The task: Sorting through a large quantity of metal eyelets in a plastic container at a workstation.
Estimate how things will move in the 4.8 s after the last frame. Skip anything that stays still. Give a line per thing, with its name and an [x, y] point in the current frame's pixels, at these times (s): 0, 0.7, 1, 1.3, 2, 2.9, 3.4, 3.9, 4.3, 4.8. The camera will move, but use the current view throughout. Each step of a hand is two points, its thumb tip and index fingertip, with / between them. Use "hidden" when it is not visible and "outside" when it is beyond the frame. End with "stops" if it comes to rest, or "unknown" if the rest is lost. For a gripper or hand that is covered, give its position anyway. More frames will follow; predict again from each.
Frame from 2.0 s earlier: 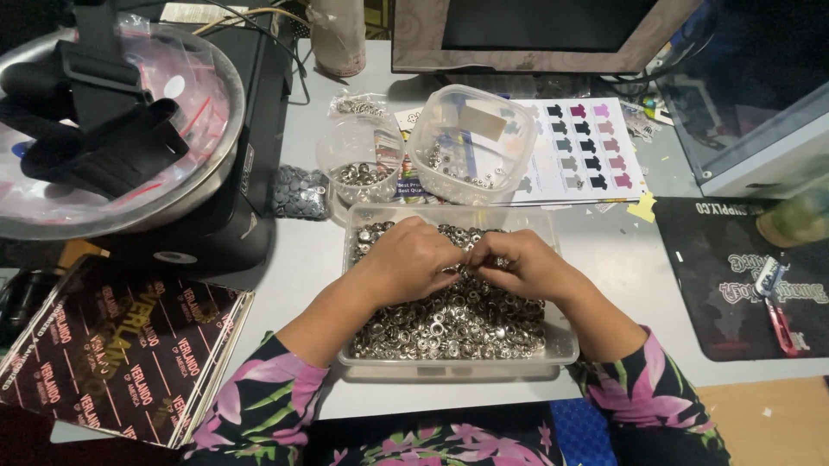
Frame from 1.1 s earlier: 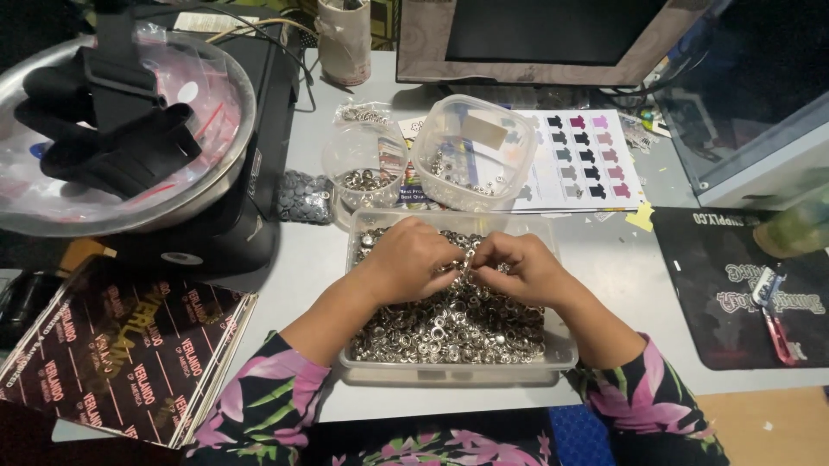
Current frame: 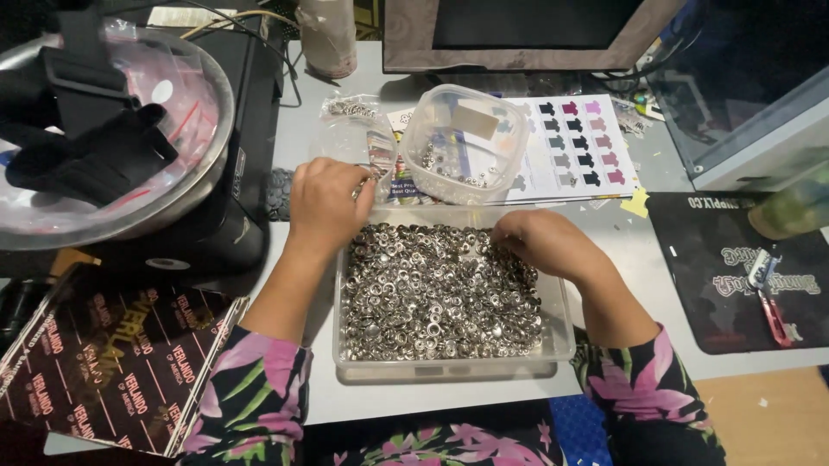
small silver metal eyelet: hidden hidden hidden [460, 269] [470, 262] [464, 260] [462, 264] [463, 256] [449, 237] hidden
left hand: [373, 183]/[367, 179] [404, 191]/[404, 180] [447, 244]/[442, 237] [464, 275]/[457, 262] [471, 280]/[459, 263] [454, 265]/[459, 269] [452, 268]/[456, 281] [452, 263]/[460, 264] [447, 244]/[451, 240] [358, 184]/[353, 188]
right hand: [503, 242]/[493, 243] [502, 277]/[501, 269] [491, 273]/[486, 267] [467, 275]/[458, 269] [472, 269]/[473, 277] [464, 268]/[457, 252] [467, 271]/[458, 268] [471, 263]/[465, 261] [482, 256]/[472, 253] [528, 265]/[508, 266]

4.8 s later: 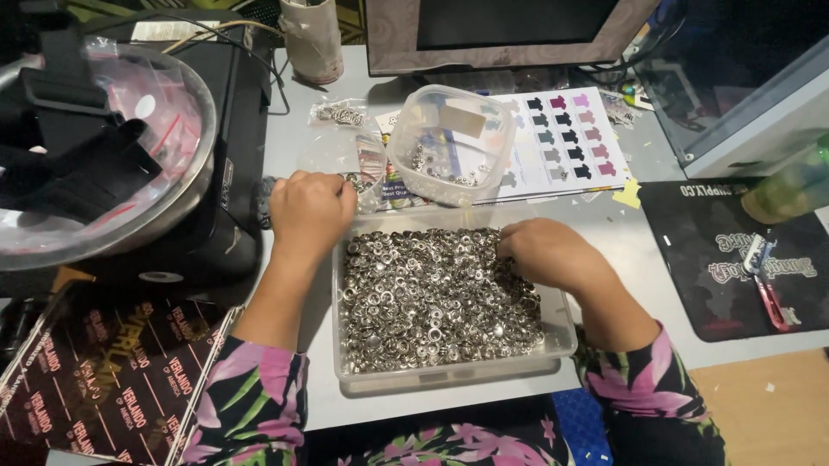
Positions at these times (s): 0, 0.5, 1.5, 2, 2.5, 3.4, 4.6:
small silver metal eyelet: hidden [457, 257] [330, 186] hidden hidden hidden hidden
small silver metal eyelet: hidden hidden hidden [472, 244] [457, 256] [452, 252] hidden
left hand: [347, 189]/[342, 193] [449, 258]/[449, 247] [333, 188]/[331, 188] [373, 193]/[371, 187] [452, 264]/[452, 250] [449, 250]/[430, 271] [419, 251]/[420, 252]
right hand: [520, 262]/[501, 264] [467, 266]/[465, 265] [511, 237]/[505, 247] [482, 254]/[469, 247] [468, 264]/[460, 259] [469, 263]/[454, 257] [480, 278]/[468, 275]

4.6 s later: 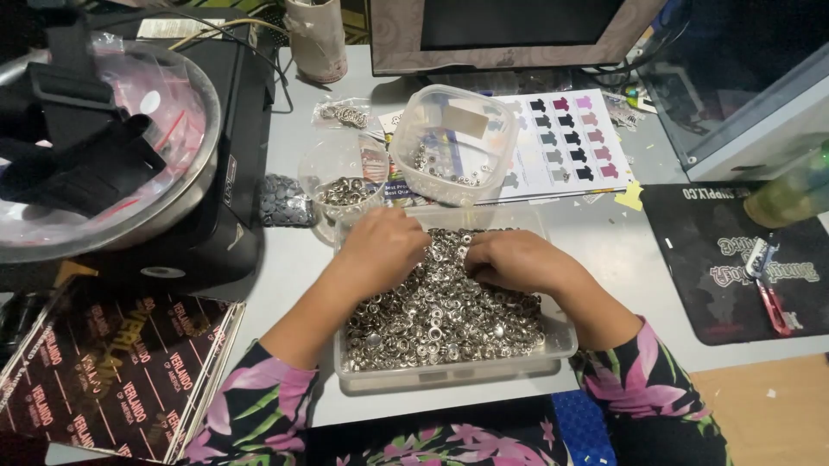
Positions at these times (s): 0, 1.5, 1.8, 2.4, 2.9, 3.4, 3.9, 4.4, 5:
small silver metal eyelet: hidden hidden [454, 270] [365, 203] hidden hidden hidden hidden hidden
left hand: [420, 250]/[421, 251] [426, 269]/[435, 270] [454, 279]/[455, 262] [390, 194]/[389, 191] [354, 183]/[352, 188] [434, 254]/[436, 241] [449, 243]/[446, 231] [365, 173]/[358, 164] [356, 183]/[350, 181]
right hand: [481, 277]/[469, 275] [480, 267]/[474, 267] [466, 271]/[457, 273] [465, 272]/[448, 271] [473, 305]/[451, 302] [457, 288]/[428, 258] [469, 294]/[438, 243] [493, 283]/[484, 274] [491, 290]/[492, 288]

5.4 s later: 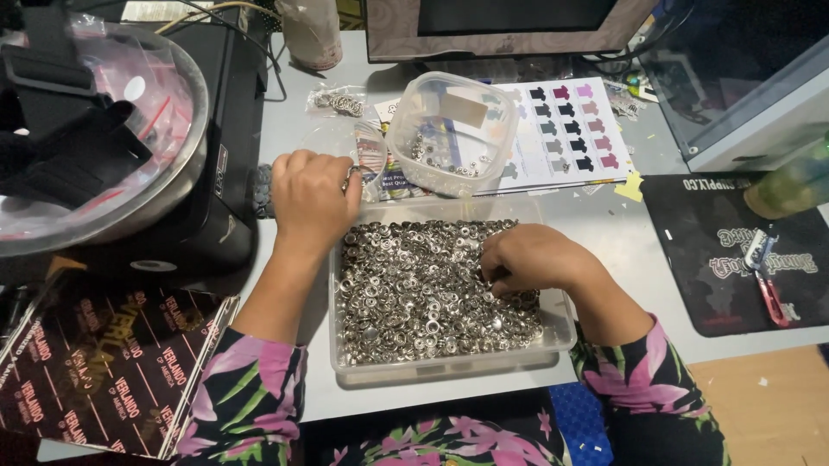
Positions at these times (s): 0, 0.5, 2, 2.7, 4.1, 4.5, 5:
small silver metal eyelet: hidden hidden hidden hidden [452, 252] [372, 196] [350, 187]
left hand: [356, 172]/[351, 168] [398, 278]/[406, 257] [356, 173]/[364, 163] [355, 175]/[354, 170] [444, 261]/[438, 258] [384, 192]/[384, 189] [355, 187]/[350, 182]
right hand: [494, 290]/[491, 284] [471, 286]/[457, 267] [470, 283]/[446, 280] [475, 290]/[459, 288] [472, 252]/[464, 254] [472, 261]/[467, 259] [474, 276]/[462, 268]

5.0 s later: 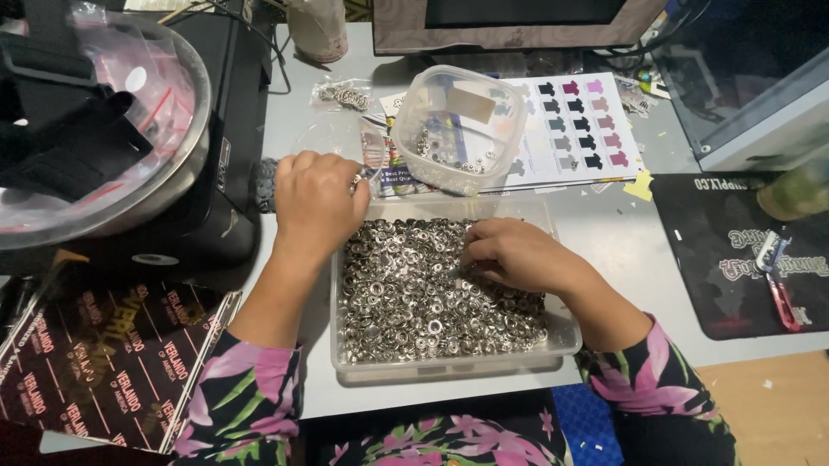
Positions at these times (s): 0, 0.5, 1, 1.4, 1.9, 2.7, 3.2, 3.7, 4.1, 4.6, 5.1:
left hand: [360, 182]/[356, 177] [411, 315]/[423, 301] [426, 278]/[425, 278] [440, 261]/[439, 260] [342, 158]/[341, 157] [390, 209]/[398, 196] [341, 160]/[340, 151] [468, 271]/[461, 265] [404, 190]/[397, 198] [360, 173]/[353, 171] [424, 322]/[436, 314]
right hand: [479, 274]/[467, 267] [476, 329]/[451, 337] [482, 273]/[469, 270] [478, 275]/[469, 272] [482, 280]/[471, 279] [464, 278]/[468, 272] [464, 272]/[473, 271] [462, 266]/[467, 262] [471, 274]/[461, 273] [476, 323]/[450, 319] [484, 303]/[474, 305]

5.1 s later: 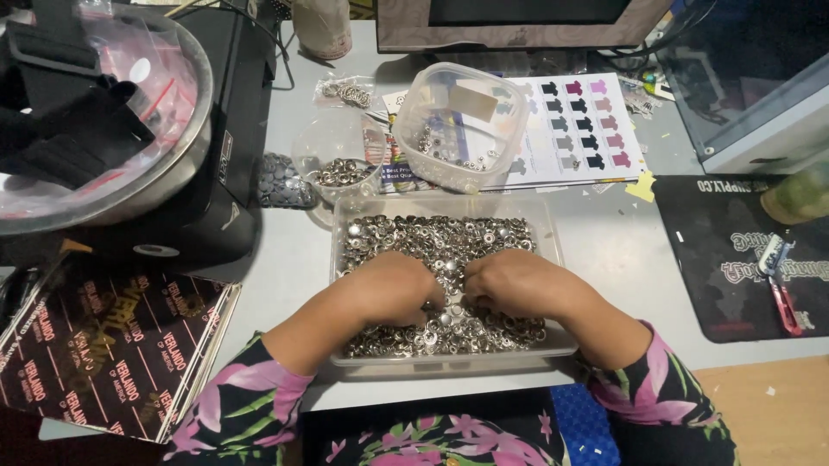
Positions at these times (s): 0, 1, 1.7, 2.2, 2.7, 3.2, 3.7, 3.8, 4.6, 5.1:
small silver metal eyelet: hidden [461, 261] [331, 174] hidden hidden hidden hidden hidden hidden hidden
small silver metal eyelet: hidden hidden hidden [460, 262] [420, 256] [333, 172] hidden hidden hidden hidden
left hand: [423, 320]/[435, 312] [458, 270]/[457, 258] [346, 168]/[338, 165] [467, 271]/[459, 257] [442, 240]/[436, 238] [343, 166]/[339, 167] [449, 249]/[445, 243] [451, 252]/[448, 245] [420, 294]/[439, 287] [428, 306]/[439, 294]
right hand: [483, 302]/[473, 304] [469, 267]/[461, 263] [500, 281]/[485, 278] [475, 270]/[472, 271] [463, 268]/[449, 258] [473, 297]/[458, 301] [472, 256]/[472, 252] [471, 257]/[468, 253] [482, 279]/[469, 282] [473, 262]/[458, 253]

